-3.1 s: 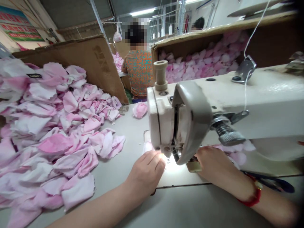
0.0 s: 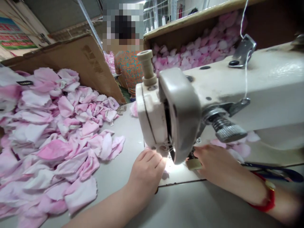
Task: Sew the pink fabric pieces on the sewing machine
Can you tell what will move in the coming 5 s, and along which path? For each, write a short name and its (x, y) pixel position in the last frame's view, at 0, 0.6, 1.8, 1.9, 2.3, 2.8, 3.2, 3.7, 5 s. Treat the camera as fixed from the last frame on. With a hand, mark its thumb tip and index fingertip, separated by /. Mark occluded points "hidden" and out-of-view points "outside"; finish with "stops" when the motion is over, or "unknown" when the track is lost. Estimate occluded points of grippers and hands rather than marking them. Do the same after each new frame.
pink and white fabric piece: (164, 170) (162, 161) (152, 149) (152, 147) (154, 147) (155, 158) (161, 166) (161, 165) (154, 170)
metal tweezers: hidden hidden hidden hidden hidden (168, 186) (167, 206) (173, 205) (200, 207)
left hand: (162, 163)/(167, 163) (160, 159)/(162, 160) (159, 159)/(162, 160) (158, 159)/(161, 159) (159, 157)/(162, 159) (152, 156)/(156, 158) (161, 162)/(163, 163) (163, 164)/(163, 164) (169, 201)/(164, 178)
right hand: (192, 156)/(192, 160) (194, 152)/(197, 159) (188, 152)/(194, 160) (188, 152)/(192, 159) (189, 151)/(194, 159) (174, 178)/(162, 161) (167, 189)/(160, 177) (168, 191)/(163, 181) (221, 227)/(205, 207)

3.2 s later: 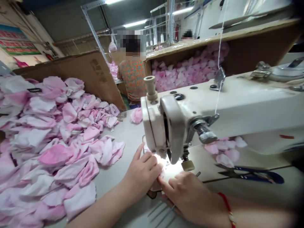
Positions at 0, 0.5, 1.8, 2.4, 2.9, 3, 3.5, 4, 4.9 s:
pink and white fabric piece: (161, 170) (160, 169) (155, 171) (155, 171) (158, 158) (159, 157) (158, 164) (161, 165) (160, 172)
small pink fabric petal: hidden hidden (164, 203) (171, 212) (164, 162) (164, 162) (162, 169) (165, 169) hidden
metal tweezers: (166, 209) (171, 208) (195, 205) (203, 218) (190, 150) (192, 149) (191, 154) hidden hidden
left hand: (160, 166)/(162, 167) (162, 168)/(162, 168) (168, 199)/(163, 179) (172, 214)/(166, 194) (158, 168)/(163, 166) (160, 167)/(163, 166) (159, 161)/(157, 170) (160, 162)/(160, 173) (159, 162)/(160, 169)
right hand: (166, 192)/(160, 181) (167, 194)/(162, 185) (213, 221)/(200, 205) (213, 223)/(200, 216) (188, 153)/(193, 160) (189, 152)/(194, 160) (187, 156)/(191, 163) (184, 157)/(189, 167) (183, 157)/(187, 161)

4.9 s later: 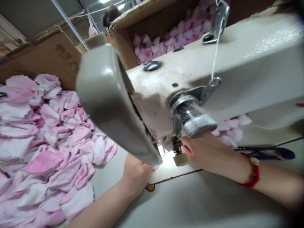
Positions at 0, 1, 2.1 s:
pink and white fabric piece: (155, 167) (145, 150) (156, 154)
left hand: (152, 157)/(155, 162) (155, 162)/(160, 157) (153, 156)/(158, 156)

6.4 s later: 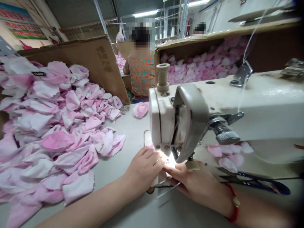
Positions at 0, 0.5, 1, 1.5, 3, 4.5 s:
pink and white fabric piece: (161, 161) (158, 158) (159, 161) (166, 167) (164, 161) (159, 159)
metal tweezers: (170, 186) (169, 175) (158, 194) (166, 206) hidden (173, 164)
left hand: (162, 164)/(165, 163) (155, 158)/(157, 158) (157, 164)/(156, 169) (166, 169)/(167, 167) (162, 161)/(163, 163) (153, 161)/(160, 161)
right hand: (173, 178)/(165, 173) (177, 172)/(164, 161) (165, 175)/(159, 176) (176, 184)/(169, 186) (184, 163)/(192, 169) (181, 163)/(178, 161)

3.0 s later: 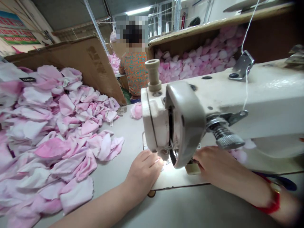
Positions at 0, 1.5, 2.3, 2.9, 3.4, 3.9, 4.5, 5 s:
pink and white fabric piece: (164, 163) (159, 162) (162, 163) (162, 166) (159, 160) (162, 161) (161, 161) (159, 159)
left hand: (161, 164)/(163, 165) (152, 164)/(160, 163) (160, 170)/(165, 167) (160, 167)/(166, 167) (158, 162)/(162, 163) (159, 168)/(166, 167) (159, 166)/(167, 166) (160, 165)/(165, 166)
right hand: (184, 163)/(193, 169) (181, 164)/(179, 162) (184, 166)/(186, 174) (184, 166)/(189, 174) (186, 163)/(190, 171) (190, 159)/(194, 164) (187, 161)/(191, 166) (187, 159)/(193, 166)

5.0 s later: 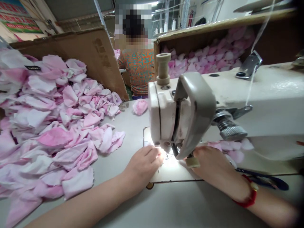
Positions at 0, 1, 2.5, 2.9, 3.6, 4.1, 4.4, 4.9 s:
pink and white fabric piece: (159, 153) (153, 146) (149, 146) (129, 166) (146, 110) stops
pink and white fabric piece: hidden hidden hidden hidden hidden outside outside (116, 214)
left hand: (160, 159)/(164, 160) (160, 160)/(163, 160) (149, 161)/(154, 164) (105, 176)/(102, 165) (130, 142)/(132, 132) outside outside outside
right hand: (186, 155)/(192, 162) (187, 155)/(189, 158) (189, 169)/(185, 170) unknown

